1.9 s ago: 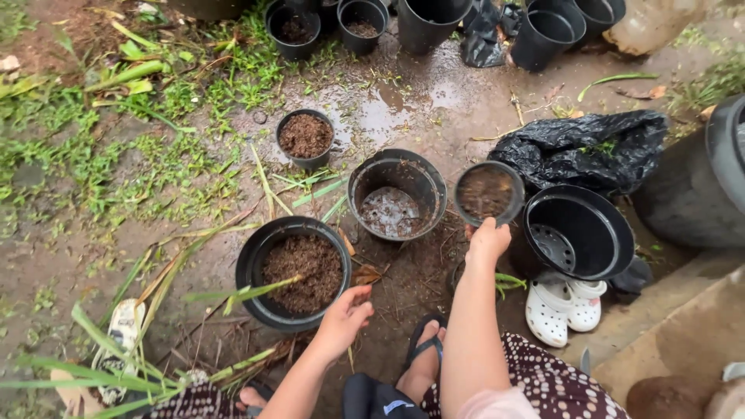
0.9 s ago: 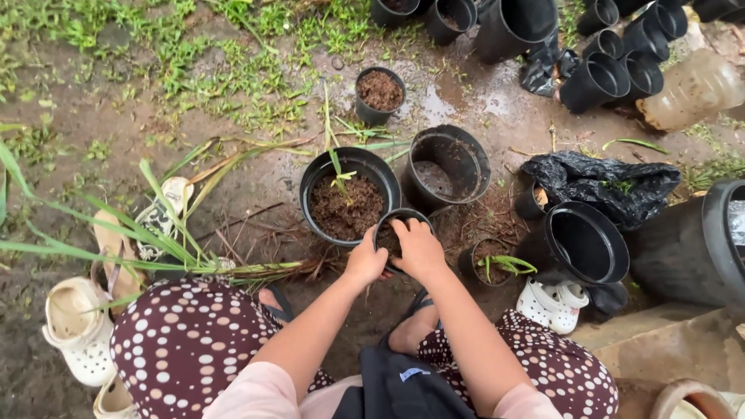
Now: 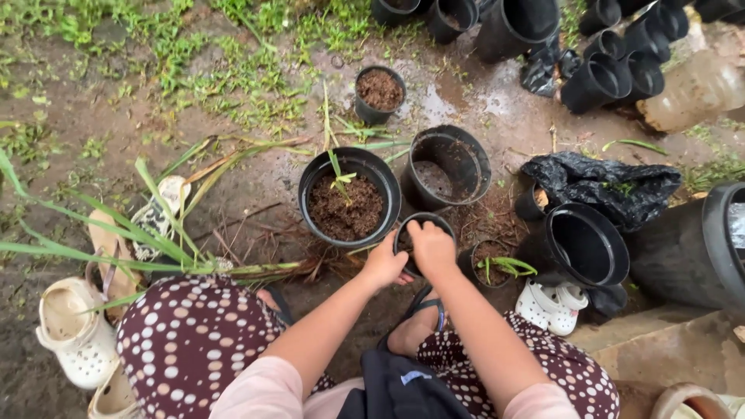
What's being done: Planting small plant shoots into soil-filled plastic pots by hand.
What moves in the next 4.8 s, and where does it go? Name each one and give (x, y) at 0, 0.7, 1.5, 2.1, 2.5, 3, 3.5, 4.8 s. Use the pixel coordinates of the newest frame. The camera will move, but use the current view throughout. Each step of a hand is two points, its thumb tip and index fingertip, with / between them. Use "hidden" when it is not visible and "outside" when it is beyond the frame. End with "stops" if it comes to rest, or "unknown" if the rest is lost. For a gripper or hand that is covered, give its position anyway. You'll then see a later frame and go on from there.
small black pot with a little soil: (423, 241) (396, 261) (404, 240) (389, 226) (385, 224) (410, 224) (413, 224) (423, 232)
left hand: (403, 254)/(396, 235) (384, 266)/(376, 259) (386, 251)/(381, 243) (380, 217)/(373, 233) (377, 216)/(370, 237) (393, 240)/(388, 226) (394, 244)/(387, 219) (405, 249)/(397, 220)
right hand: (418, 235)/(416, 229) (363, 215)/(361, 199) (409, 273)/(412, 259) (392, 192)/(393, 200) (383, 192)/(381, 190) (432, 238)/(435, 238) (399, 227)/(415, 213) (403, 235)/(420, 214)

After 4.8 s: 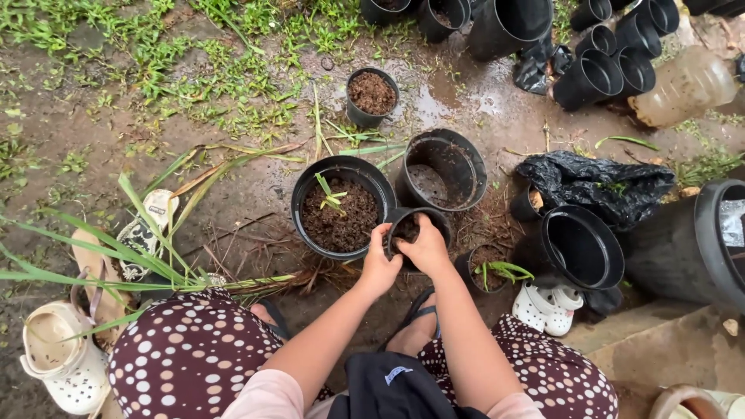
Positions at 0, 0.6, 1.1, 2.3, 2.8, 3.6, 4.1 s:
small black pot with a little soil: (418, 237) (420, 241) (422, 247) (418, 252) (398, 275) (374, 294) (370, 295)
trimmed green plant shoot: (331, 197) (331, 197) (331, 197) (331, 197) (331, 197) (331, 197) (319, 183)
left hand: (400, 255)/(392, 226) (398, 259)/(392, 223) (404, 266)/(398, 229) (404, 270)/(397, 232) (394, 286)/(387, 251) (366, 291)/(366, 273) (294, 227)/(277, 219)
right hand: (398, 241)/(415, 218) (395, 253)/(403, 229) (407, 259)/(404, 231) (403, 252)/(409, 236) (374, 213)/(369, 207) (367, 222)/(379, 208) (375, 227)/(373, 222)

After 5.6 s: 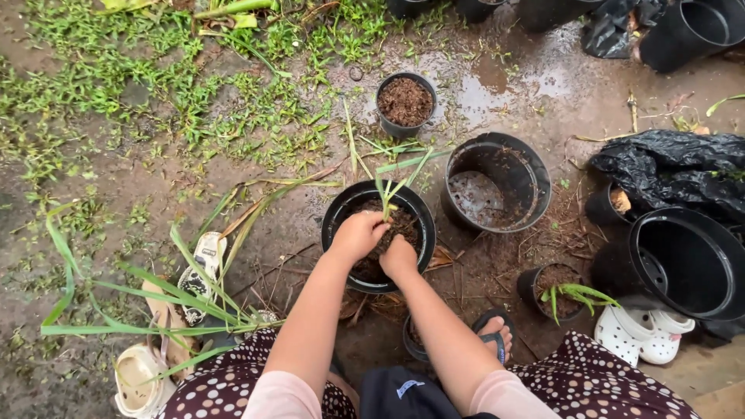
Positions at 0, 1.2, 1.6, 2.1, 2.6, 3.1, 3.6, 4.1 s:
large black pot with soil: (377, 235) (377, 235) (377, 235) (377, 235) (377, 235) (377, 235) (375, 225) (370, 219)
trimmed green plant shoot: (388, 198) (345, 256) (386, 227) (435, 258) (414, 240) (413, 236) (378, 217) (374, 190)
left hand: (386, 228)/(385, 226) (377, 249)/(363, 225) (380, 248)/(382, 225) (380, 242)/(390, 230) (379, 248)/(383, 224) (332, 216)/(323, 200) (324, 246)/(317, 241) (370, 231)/(361, 198)
right hand: (388, 255)/(395, 248) (393, 242)/(403, 225) (390, 252)/(394, 240) (402, 236)/(398, 238) (396, 265)/(395, 255) (428, 249)/(440, 241) (425, 219)/(424, 206) (414, 201)/(412, 184)

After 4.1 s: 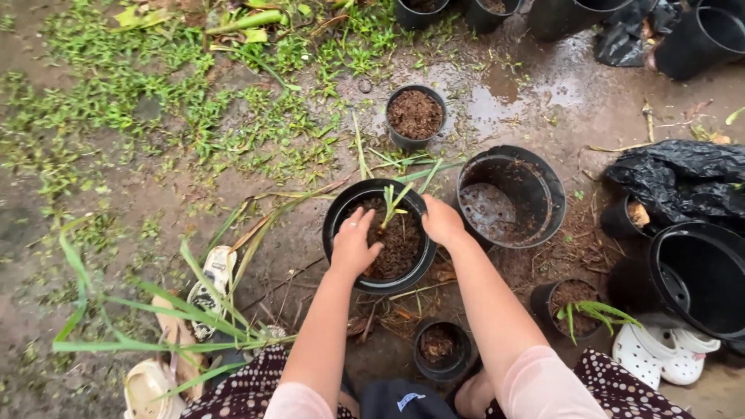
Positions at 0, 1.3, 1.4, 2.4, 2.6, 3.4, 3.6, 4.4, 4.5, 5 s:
small black pot full of soil: (414, 116) (417, 107) (416, 109) (446, 204) (438, 280) (373, 321) (374, 325) (377, 324) (377, 323) (384, 322)
left hand: (379, 247)/(371, 213) (369, 238)/(374, 211) (366, 231)/(369, 207) (375, 268)/(374, 253) (415, 299)/(388, 272) (359, 337)/(343, 307) (358, 337)/(343, 307) (360, 335)/(348, 304) (361, 334)/(349, 306) (367, 333)/(356, 304)
right hand: (424, 217)/(423, 199) (431, 134)/(427, 148) (430, 134)/(424, 147) (483, 219)/(475, 225) (483, 275)/(478, 282) (383, 341)/(373, 286) (390, 328)/(377, 288) (387, 237)/(387, 221) (387, 234)/(389, 216) (390, 239)/(389, 229)

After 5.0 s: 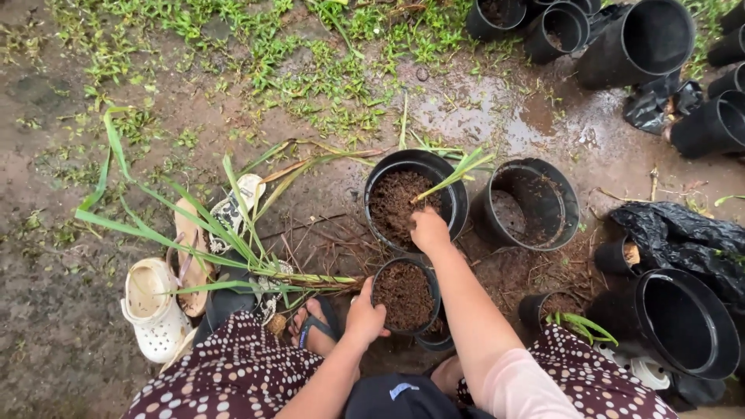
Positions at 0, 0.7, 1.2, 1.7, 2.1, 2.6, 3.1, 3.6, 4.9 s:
right hand: (412, 231)/(412, 223) (398, 312)/(394, 289) (391, 323)/(391, 282) (398, 293)/(394, 285) (403, 301)/(404, 284) (436, 222)/(439, 207) (437, 204)/(442, 190) (430, 218)/(427, 210) (391, 326)/(395, 299)

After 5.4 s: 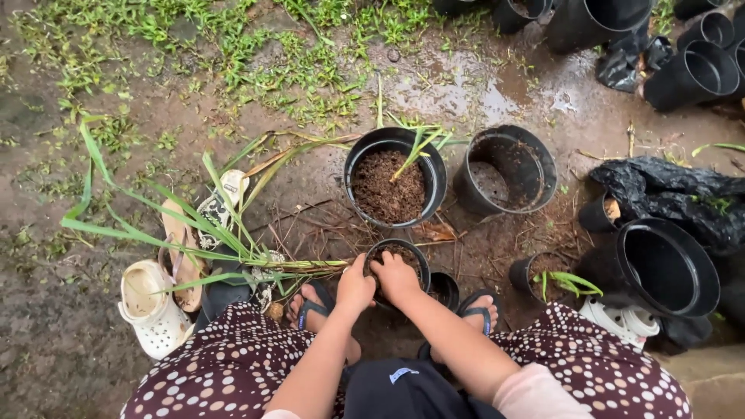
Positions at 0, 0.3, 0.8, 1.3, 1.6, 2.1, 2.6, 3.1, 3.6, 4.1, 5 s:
small black pot full of soil: (397, 271) (397, 267) (396, 267) (394, 269) (392, 268) (391, 268) (385, 277) (383, 281) stops
left hand: (368, 279)/(365, 257) (367, 276)/(366, 254) (366, 271)/(363, 250) (369, 271)/(365, 250) (366, 270)/(363, 250) (365, 271)/(362, 249) (355, 274)/(354, 254) (352, 277)/(353, 256) (349, 272)/(352, 251) (348, 272)/(350, 251) (348, 277)/(357, 252)
right hand: (383, 278)/(376, 269) (386, 276)/(378, 269) (395, 225)/(402, 200) (374, 206)/(376, 193) (381, 209)/(382, 202) (415, 263)/(427, 249) (394, 320)/(378, 287) (391, 318)/(382, 301) (373, 285)/(373, 282) (415, 201)/(413, 191) (409, 195)/(399, 165)

